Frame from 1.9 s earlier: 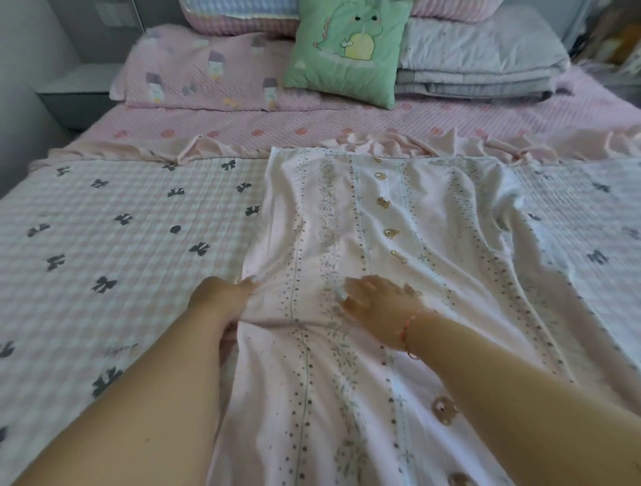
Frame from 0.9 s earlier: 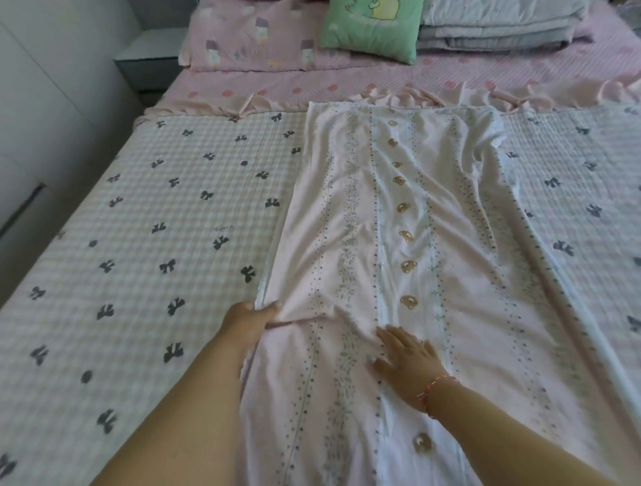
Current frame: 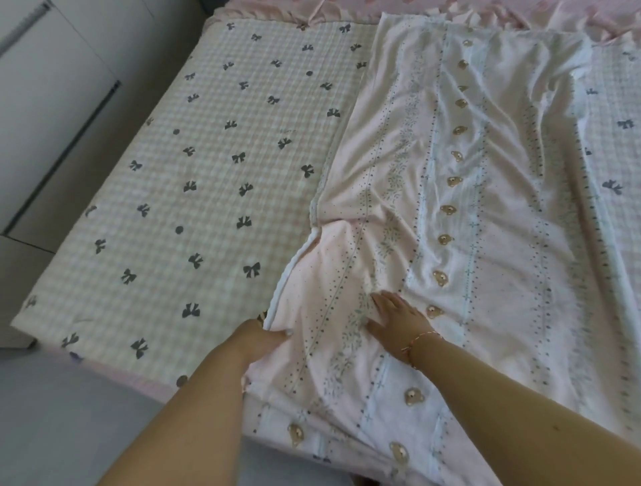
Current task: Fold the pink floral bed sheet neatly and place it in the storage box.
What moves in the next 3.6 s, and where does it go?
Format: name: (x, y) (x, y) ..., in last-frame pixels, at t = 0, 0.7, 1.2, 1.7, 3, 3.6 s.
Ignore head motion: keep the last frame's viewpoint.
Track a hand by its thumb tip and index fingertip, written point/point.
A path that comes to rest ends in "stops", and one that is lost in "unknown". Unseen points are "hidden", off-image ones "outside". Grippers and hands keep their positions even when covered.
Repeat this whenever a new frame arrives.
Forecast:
pink floral bed sheet: (456, 185) (447, 173) (462, 182) (462, 201) (466, 239) (475, 233)
left hand: (295, 326)/(272, 322) (256, 417)/(245, 423) (272, 399)/(253, 404) (274, 393)/(266, 401) (235, 420)/(226, 408) (417, 456)/(406, 451)
right hand: (362, 316)/(374, 289) (349, 351)/(356, 348) (377, 461)/(382, 423) (457, 423)/(466, 452) outside (508, 458)/(510, 447)

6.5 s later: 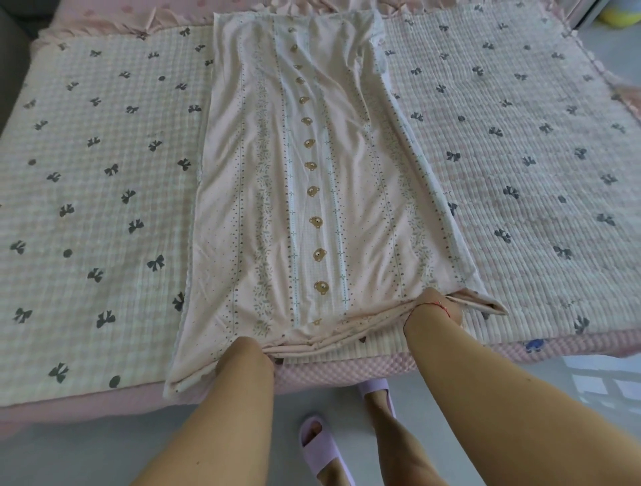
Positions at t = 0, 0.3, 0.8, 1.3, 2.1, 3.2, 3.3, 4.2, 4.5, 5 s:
pink floral bed sheet: hidden (316, 164) (320, 161) (323, 124) (311, 111) (301, 98) (302, 101) (302, 110) (306, 117) (306, 121)

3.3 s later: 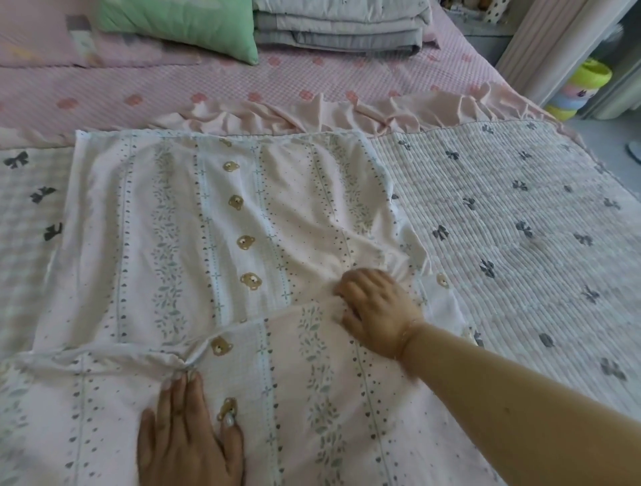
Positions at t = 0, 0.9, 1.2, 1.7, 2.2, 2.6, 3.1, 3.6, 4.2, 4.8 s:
pink floral bed sheet: (255, 326) (257, 341) (268, 374) (272, 436) (272, 457) outside hidden hidden (310, 470) (286, 360)
left hand: (227, 411)/(191, 382) (223, 406)/(190, 376) (224, 416)/(194, 367) outside outside outside unknown
right hand: (339, 303)/(340, 288) (254, 349)/(252, 308) (268, 414)/(278, 355) outside outside outside unknown

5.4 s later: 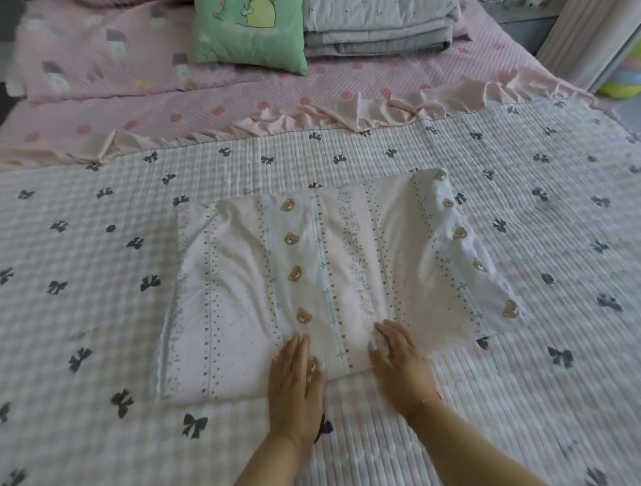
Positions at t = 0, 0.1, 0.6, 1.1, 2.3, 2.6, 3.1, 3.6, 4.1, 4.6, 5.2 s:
pink floral bed sheet: (325, 281) (329, 284) (338, 296) (386, 419) (376, 381) (393, 405) outside (446, 192) (376, 437) (369, 423) (364, 408)
left hand: (322, 360)/(307, 331) (306, 379)/(294, 366) (286, 373)/(278, 384) outside (360, 305)/(330, 289) (365, 334)/(330, 311) (225, 346)/(229, 348) (127, 247)/(152, 249) outside (231, 424)/(202, 421) (298, 346)/(276, 317)
right hand: (371, 341)/(378, 319) (386, 354)/(399, 350) (402, 342)/(398, 341) (498, 480)/(491, 473) (400, 437)/(403, 440) (429, 475)/(427, 460) outside/(607, 354) outside (510, 440)/(527, 471) (502, 377)/(511, 362) (401, 337)/(419, 302)

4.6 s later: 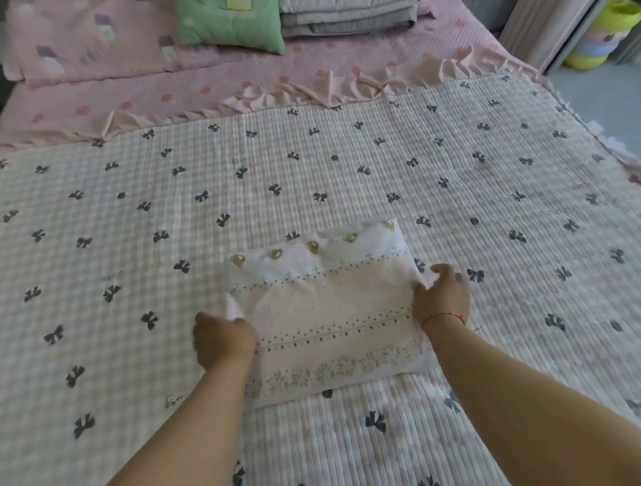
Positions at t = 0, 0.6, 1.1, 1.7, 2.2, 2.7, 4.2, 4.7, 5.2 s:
pink floral bed sheet: (329, 313) (331, 318) (331, 317) (341, 336) (449, 338) outside hidden hidden outside
left hand: (233, 318)/(213, 319) (281, 274)/(264, 256) (284, 274)/(263, 256) (266, 318)/(253, 330) (358, 325)/(335, 332) outside/(609, 396) unknown
right hand: (418, 278)/(427, 269) (357, 264)/(373, 240) (356, 264)/(376, 239) (425, 316)/(437, 327) outside outside unknown

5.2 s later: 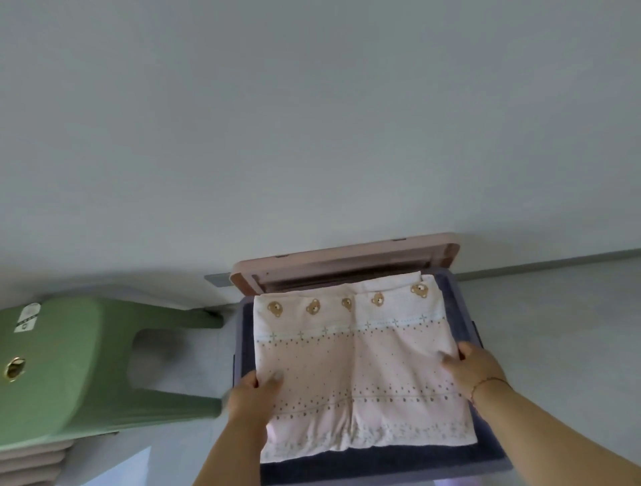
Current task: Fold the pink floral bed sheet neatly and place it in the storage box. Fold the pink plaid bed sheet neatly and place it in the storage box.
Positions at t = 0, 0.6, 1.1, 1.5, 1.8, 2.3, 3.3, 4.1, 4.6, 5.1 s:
pink floral bed sheet: (356, 369) (354, 368) (353, 369) (354, 371) (353, 370) (360, 364) outside hidden hidden hidden
left hand: (281, 371)/(277, 377) (299, 370)/(298, 375) (321, 392)/(303, 376) (340, 390)/(319, 367) (335, 374)/(315, 366) (314, 344)/(309, 329) outside unknown
right hand: (435, 350)/(444, 360) (419, 363)/(421, 367) (381, 368)/(385, 353) (368, 385)/(377, 355) (364, 365)/(376, 354) (378, 313)/(384, 326) unknown

